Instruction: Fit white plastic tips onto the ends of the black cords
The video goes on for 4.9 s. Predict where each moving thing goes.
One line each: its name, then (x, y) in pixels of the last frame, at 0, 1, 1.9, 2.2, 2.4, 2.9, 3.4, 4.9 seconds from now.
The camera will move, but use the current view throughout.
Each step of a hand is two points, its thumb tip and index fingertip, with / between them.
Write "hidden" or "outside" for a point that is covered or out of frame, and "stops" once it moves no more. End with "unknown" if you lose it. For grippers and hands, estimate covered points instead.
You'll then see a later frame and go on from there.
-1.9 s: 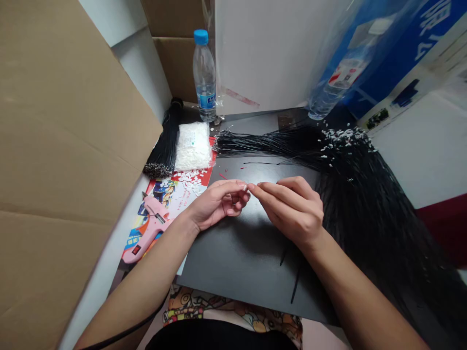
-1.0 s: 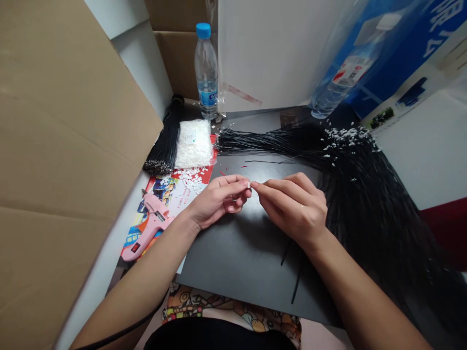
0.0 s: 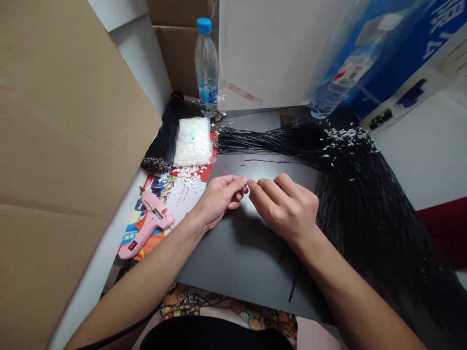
thin black cord: (247, 183) (253, 184) (253, 185) (253, 185) (252, 184) (256, 181) (379, 135) hidden
left hand: (253, 179)/(247, 188) (256, 180)/(249, 187) (257, 180)/(248, 188) (258, 180)/(250, 189) (258, 179)/(248, 188) (251, 174)/(248, 179) (209, 188)/(210, 189) (224, 176)/(230, 180)
right hand: (254, 185)/(254, 193) (255, 186)/(256, 192) (256, 187)/(253, 192) (256, 186)/(253, 192) (254, 186)/(251, 192) (260, 181)/(257, 187) (377, 117)/(385, 132) (232, 104)/(223, 111)

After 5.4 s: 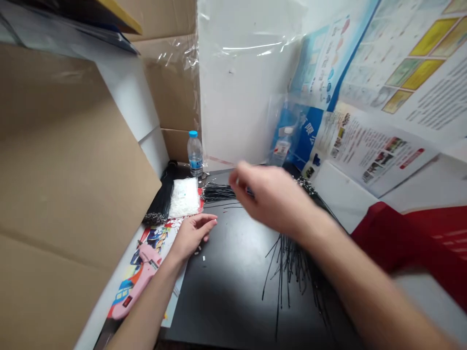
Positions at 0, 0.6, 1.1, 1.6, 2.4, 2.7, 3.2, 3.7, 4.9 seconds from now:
thin black cord: (232, 185) (228, 225) (227, 228) (228, 231) stops
small white plastic tip: (216, 220) (225, 225) (225, 229) stops
left hand: (220, 221)/(218, 220) (227, 226)/(225, 226) (227, 229)/(226, 228) (228, 231)/(227, 230) (226, 228)/(225, 228) (228, 230)/(226, 229) stops
right hand: (238, 184)/(236, 185) (229, 226)/(228, 231) (228, 230)/(228, 231) (229, 231)/(228, 237) (229, 234)/(225, 235) (229, 235)/(228, 240) stops

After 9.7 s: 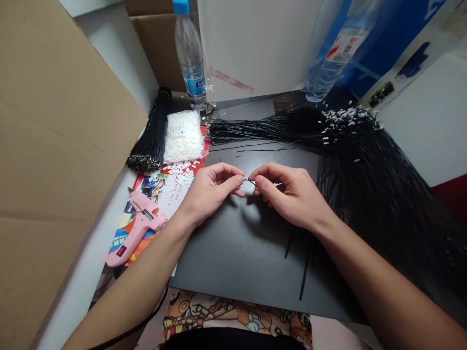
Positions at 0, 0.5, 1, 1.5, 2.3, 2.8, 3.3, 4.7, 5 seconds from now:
left hand: (247, 178)/(244, 177) (246, 178)/(242, 177) (249, 178)/(244, 178) (250, 177)/(244, 177) (249, 177)/(244, 178) (253, 183)/(252, 183) stops
right hand: (254, 179)/(248, 186) (255, 185)/(245, 190) (251, 186)/(249, 193) (253, 184)/(251, 191) (255, 184)/(252, 189) (253, 184)/(252, 191) (248, 184)/(248, 184) stops

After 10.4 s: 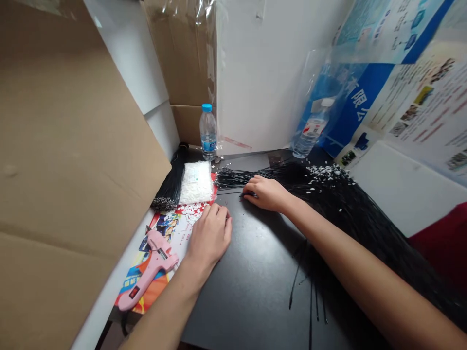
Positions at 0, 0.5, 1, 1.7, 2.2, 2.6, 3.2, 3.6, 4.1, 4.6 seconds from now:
thin black cord: hidden hidden hidden hidden hidden hidden hidden hidden (229, 178) (268, 129)
left hand: (228, 217)/(229, 220) (229, 218)/(231, 221) (200, 209)/(207, 207) (207, 212)/(211, 212) (204, 224)/(208, 223) unknown
right hand: (246, 197)/(245, 196) (225, 191)/(226, 193) (228, 192)/(230, 190) (229, 185)/(228, 187) (231, 186)/(225, 186) (228, 191)/(224, 190) (229, 190)/(224, 189) (230, 187)/(225, 188) (232, 189)/(226, 189) (273, 131)/(259, 126)

